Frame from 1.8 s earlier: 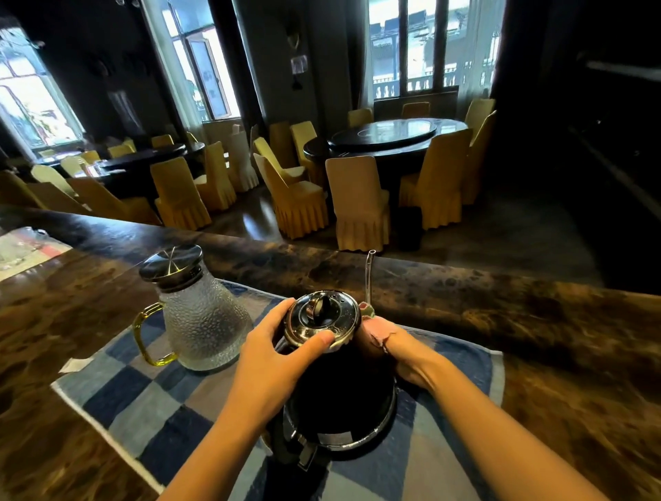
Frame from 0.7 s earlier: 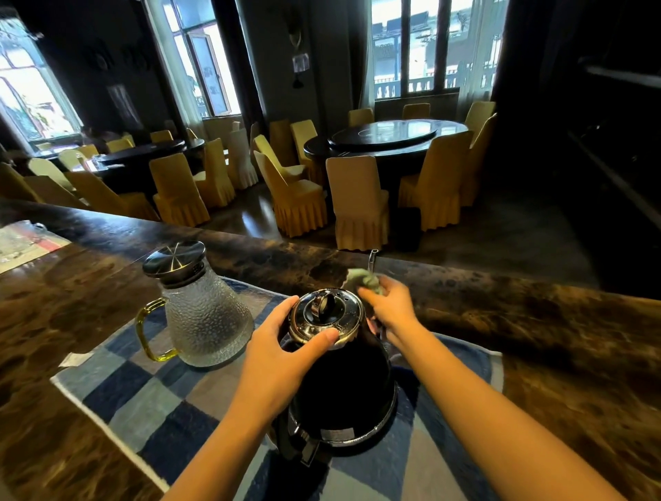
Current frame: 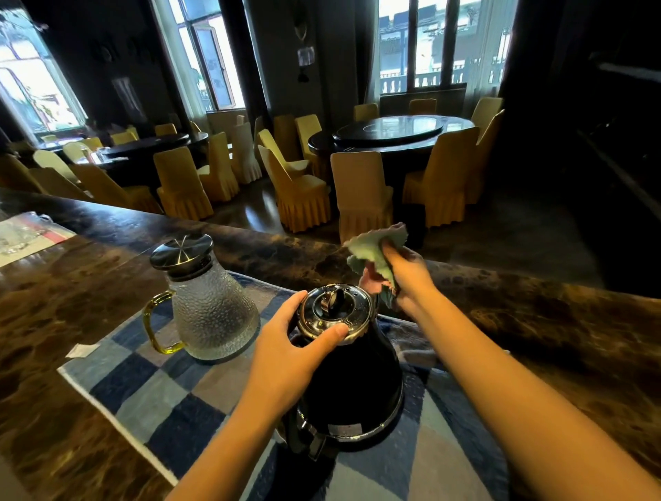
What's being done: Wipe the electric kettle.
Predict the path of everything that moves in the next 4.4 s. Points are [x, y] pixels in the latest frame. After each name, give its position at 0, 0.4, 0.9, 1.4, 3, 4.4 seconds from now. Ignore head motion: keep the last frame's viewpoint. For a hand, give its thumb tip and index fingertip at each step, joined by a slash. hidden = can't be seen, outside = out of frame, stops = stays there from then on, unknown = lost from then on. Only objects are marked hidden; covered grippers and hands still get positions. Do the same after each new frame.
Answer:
green and pink cleaning cloth: [376, 256] [400, 331] [396, 331] [373, 326] [295, 386] [281, 441]
left hand: [349, 330]/[323, 289] [351, 327]/[320, 289] [344, 325]/[320, 290] [349, 342]/[345, 301] [306, 369]/[311, 351] [265, 395]/[301, 425]
right hand: [381, 244]/[372, 244] [395, 333]/[371, 332] [393, 340]/[372, 350] [371, 337]/[370, 323] [296, 292]/[302, 293] [300, 288]/[300, 292]

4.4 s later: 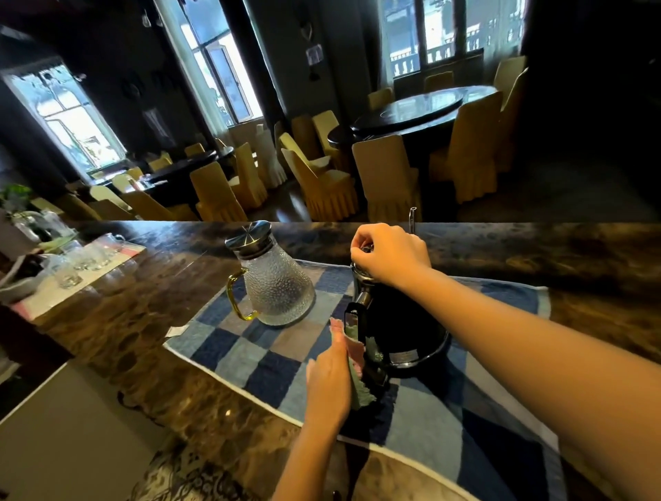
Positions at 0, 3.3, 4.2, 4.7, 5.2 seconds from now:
green and pink cleaning cloth: [353, 364] [364, 260] [347, 276] [350, 250] [360, 302]
left hand: [336, 329]/[367, 354] [372, 261]/[384, 279] [354, 268]/[366, 277] [350, 238]/[370, 226] [359, 286]/[373, 300]
right hand: [352, 245]/[351, 250] [366, 287]/[375, 242] [360, 293]/[370, 241] [363, 288]/[378, 213] [356, 292]/[380, 244]

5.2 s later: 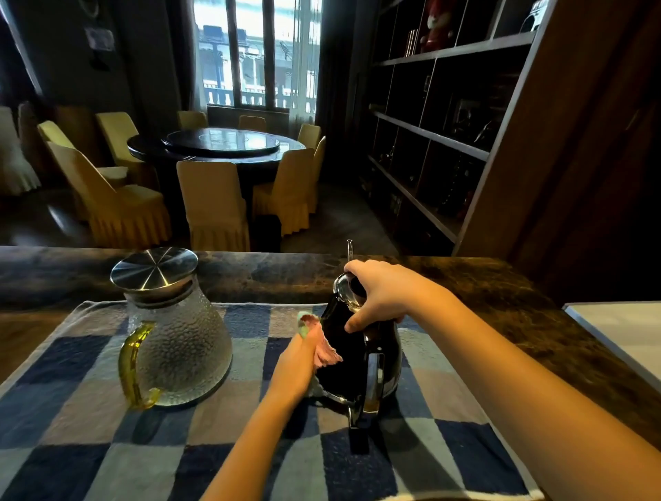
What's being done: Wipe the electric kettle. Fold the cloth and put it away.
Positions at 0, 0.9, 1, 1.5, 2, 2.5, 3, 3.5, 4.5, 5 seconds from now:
green and pink cleaning cloth: [318, 341] [384, 254] [416, 253] [403, 330] [382, 277] [402, 315] [420, 351] [529, 371] [572, 370] [597, 379]
left hand: [318, 323]/[330, 336] [360, 245]/[363, 230] [380, 257]/[367, 237] [396, 299]/[360, 262] [373, 290]/[358, 263] [370, 285]/[360, 265] [373, 286]/[360, 255] [526, 353]/[514, 347] [586, 338]/[587, 344] [581, 337]/[586, 331]
right hand: [345, 330]/[348, 275] [393, 225]/[386, 221] [435, 222]/[436, 224] [411, 320]/[389, 313] [390, 283]/[371, 268] [366, 298]/[363, 306] [426, 322]/[406, 328] [535, 330]/[513, 339] [610, 388]/[611, 372] [645, 393]/[574, 359]

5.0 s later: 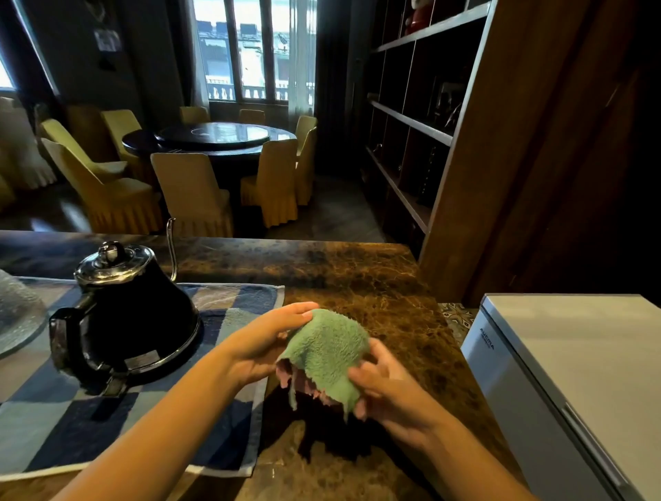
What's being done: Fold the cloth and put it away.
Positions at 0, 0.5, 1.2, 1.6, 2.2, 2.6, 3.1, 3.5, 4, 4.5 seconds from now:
green and pink cleaning cloth: [325, 358] [336, 392] [345, 384] [344, 380] [348, 361] [334, 370] [336, 394] [335, 384] [339, 404] [340, 404]
left hand: [319, 314]/[330, 309] [322, 417]/[319, 385] [336, 379]/[320, 350] [342, 329]/[333, 323] [309, 313]/[309, 320] [313, 329]/[313, 332] [322, 368]/[322, 347] [316, 365]/[307, 363] [306, 370]/[306, 350] [318, 433]/[336, 373]
right hand: [340, 373]/[341, 340] [354, 428]/[362, 398] [360, 324]/[360, 339] [347, 304]/[346, 318] [376, 279]/[386, 301] [373, 319]/[369, 327] [363, 363]/[359, 344] [369, 350]/[372, 349] [373, 361]/[373, 348] [373, 431]/[348, 370]

